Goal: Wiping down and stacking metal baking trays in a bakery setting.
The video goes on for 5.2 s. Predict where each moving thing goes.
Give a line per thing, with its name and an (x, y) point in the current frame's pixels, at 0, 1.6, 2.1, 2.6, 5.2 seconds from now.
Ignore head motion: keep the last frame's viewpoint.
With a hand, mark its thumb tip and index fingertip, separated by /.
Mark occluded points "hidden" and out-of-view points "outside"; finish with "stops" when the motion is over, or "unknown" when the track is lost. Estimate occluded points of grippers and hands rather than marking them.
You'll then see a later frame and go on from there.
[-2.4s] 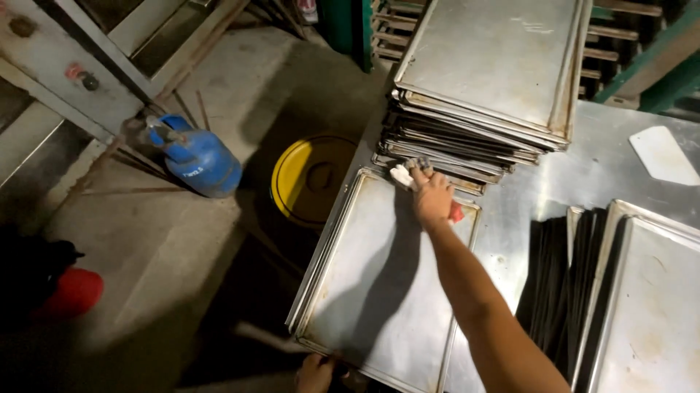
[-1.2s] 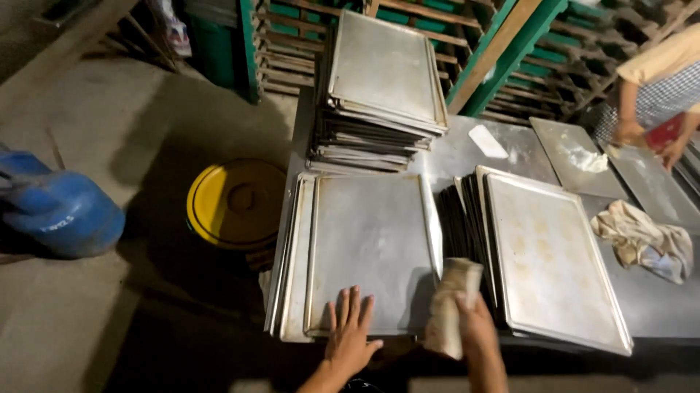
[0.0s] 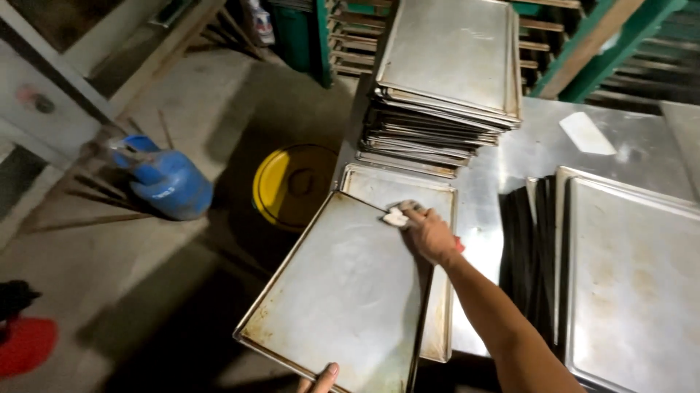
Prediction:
stained wiping rag: (401, 215) (316, 200) (334, 202) (346, 321) hidden
metal baking tray: (339, 300) hidden hidden (339, 278) (646, 264)
right hand: (411, 228)/(403, 209) (328, 213)/(322, 192) (345, 216)/(338, 196) (350, 349)/(350, 316) unknown

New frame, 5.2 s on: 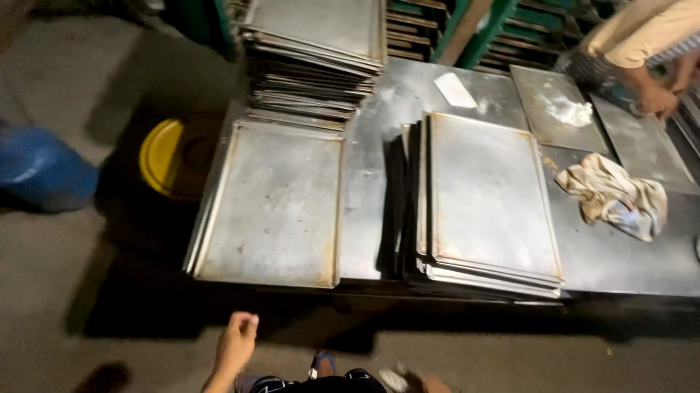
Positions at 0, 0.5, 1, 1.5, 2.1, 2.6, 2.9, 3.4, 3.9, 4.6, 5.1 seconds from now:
stained wiping rag: hidden (271, 247) (263, 262) (282, 219) (294, 129) (247, 206) (216, 277) (235, 174) (244, 127) (247, 240) (260, 236)
left hand: (261, 315)/(256, 315) (273, 274)/(276, 274) (271, 281)/(265, 276) (276, 287)/(271, 287) (273, 290)/(268, 296) (281, 280)/(279, 282) (274, 276)/(269, 271) (273, 284)/(272, 287) (271, 285)/(271, 293) (272, 282)/(267, 280) (274, 283)/(269, 283)

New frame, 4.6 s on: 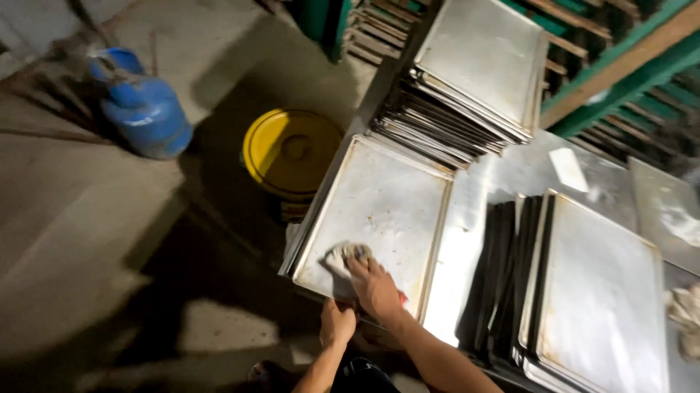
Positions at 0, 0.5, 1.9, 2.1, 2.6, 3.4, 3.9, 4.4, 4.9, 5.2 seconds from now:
stained wiping rag: (347, 259) (362, 260) (438, 286) (477, 302) (368, 272) (411, 182) (334, 232) (317, 199) (347, 157) (338, 216)
metal baking tray: (377, 227) (377, 228) (365, 252) (368, 245) (352, 219) (364, 249) (377, 243) (367, 249) (357, 251) (369, 246)
left hand: (349, 304)/(344, 300) (350, 306)/(343, 303) (344, 344)/(355, 310) (353, 313)/(376, 290) (308, 269)/(328, 264) (326, 302)/(330, 291) (351, 304)/(353, 286) (334, 311)/(331, 289) (323, 334)/(322, 324) (337, 290)/(340, 280)
right hand: (358, 283)/(351, 260) (373, 283)/(366, 260) (436, 287)/(446, 270) (484, 303)/(497, 283) (380, 296)/(383, 273) (415, 196)/(417, 179) (335, 260)/(337, 243) (333, 213)/(320, 193) (351, 169)/(349, 150) (350, 231)/(346, 208)

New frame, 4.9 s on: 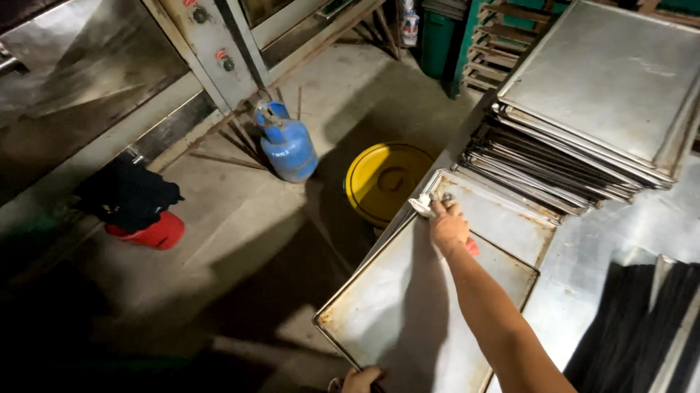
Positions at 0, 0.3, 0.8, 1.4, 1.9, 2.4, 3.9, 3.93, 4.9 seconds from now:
stained wiping rag: (429, 204) (398, 273) outside outside outside outside (438, 319) (445, 312) (531, 226)
metal baking tray: (427, 311) (430, 312) outside outside outside outside stops
metal baking tray: (503, 224) (503, 224) (503, 224) (503, 224) (503, 224) (503, 224) (444, 286) (446, 285) (452, 285)
left hand: outside/(381, 381) (388, 354)/(396, 343) outside outside/(385, 389) (345, 387)/(352, 366) (384, 391)/(387, 368) (405, 360)/(404, 355) stops
right hand: (432, 218)/(433, 197) (408, 293)/(408, 266) outside outside outside outside (450, 354)/(444, 325) (457, 348)/(451, 319) (524, 240)/(524, 223)

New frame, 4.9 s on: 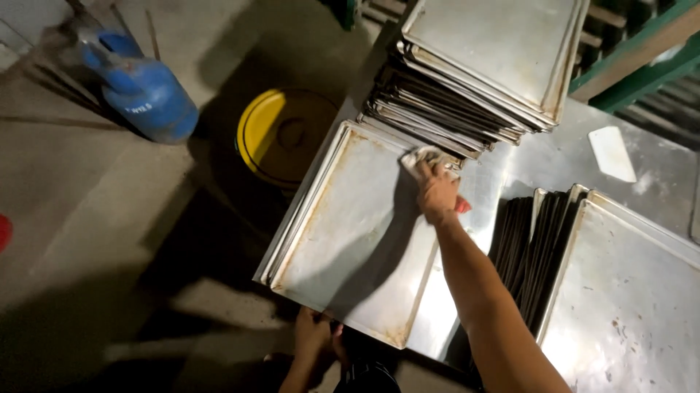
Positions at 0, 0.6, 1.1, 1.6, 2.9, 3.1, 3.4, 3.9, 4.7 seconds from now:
stained wiping rag: (427, 164) (296, 289) (344, 170) (358, 136) (412, 252) (434, 188) (437, 166) (339, 157) (391, 353)
left hand: (329, 311)/(325, 307) (326, 311)/(319, 294) (330, 310)/(326, 313) (329, 312)/(322, 306) (327, 310)/(321, 310) (326, 310)/(319, 305) (324, 316)/(319, 312) (322, 317)/(314, 318) (311, 299)/(312, 300)
right hand: (421, 178)/(420, 161) (315, 310)/(297, 294) (354, 190)/(348, 170) (358, 151)/(360, 129) (408, 264)/(415, 239) (427, 198)/(438, 180) (433, 173)/(441, 150) (345, 176)/(342, 169) (387, 336)/(401, 310)

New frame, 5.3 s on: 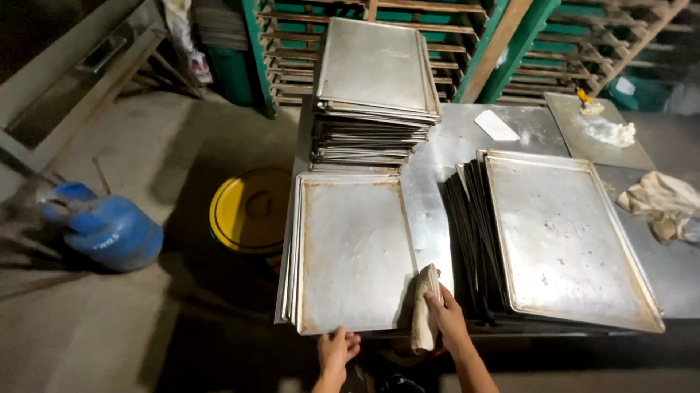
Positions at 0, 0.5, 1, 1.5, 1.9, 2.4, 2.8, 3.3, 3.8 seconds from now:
stained wiping rag: (424, 309) (484, 308) (322, 302) (363, 226) (375, 208) (282, 325) (309, 217) (315, 219) (333, 312)
metal baking tray: (353, 253) (386, 240) (345, 259) (342, 283) (346, 282) (348, 272) (347, 289) (342, 292) (313, 279)
left hand: (343, 327)/(345, 331) (374, 331)/(375, 284) (301, 315)/(333, 299) (333, 349)/(321, 332) (338, 344)/(330, 327) (361, 356)/(363, 341) (350, 359)/(344, 339) (352, 360)/(342, 350) (332, 348)/(334, 336)
right hand: (430, 292)/(435, 282) (488, 290)/(480, 276) (338, 338)/(321, 310) (371, 245)/(365, 227) (375, 229)/(374, 208) (307, 345)/(285, 338) (319, 226)/(317, 222) (323, 239)/(311, 221) (334, 322)/(332, 295)

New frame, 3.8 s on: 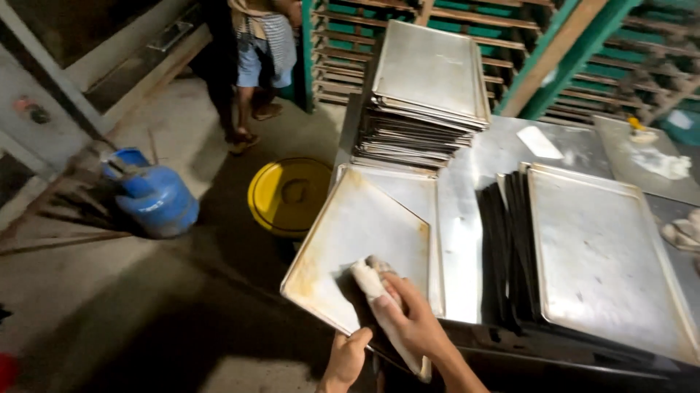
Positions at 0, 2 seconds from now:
stained wiping rag: (378, 295) outside
metal baking tray: (361, 262) (667, 262)
left hand: (367, 334)/(370, 322) (607, 354)/(604, 337)
right hand: (379, 303)/(379, 279) outside

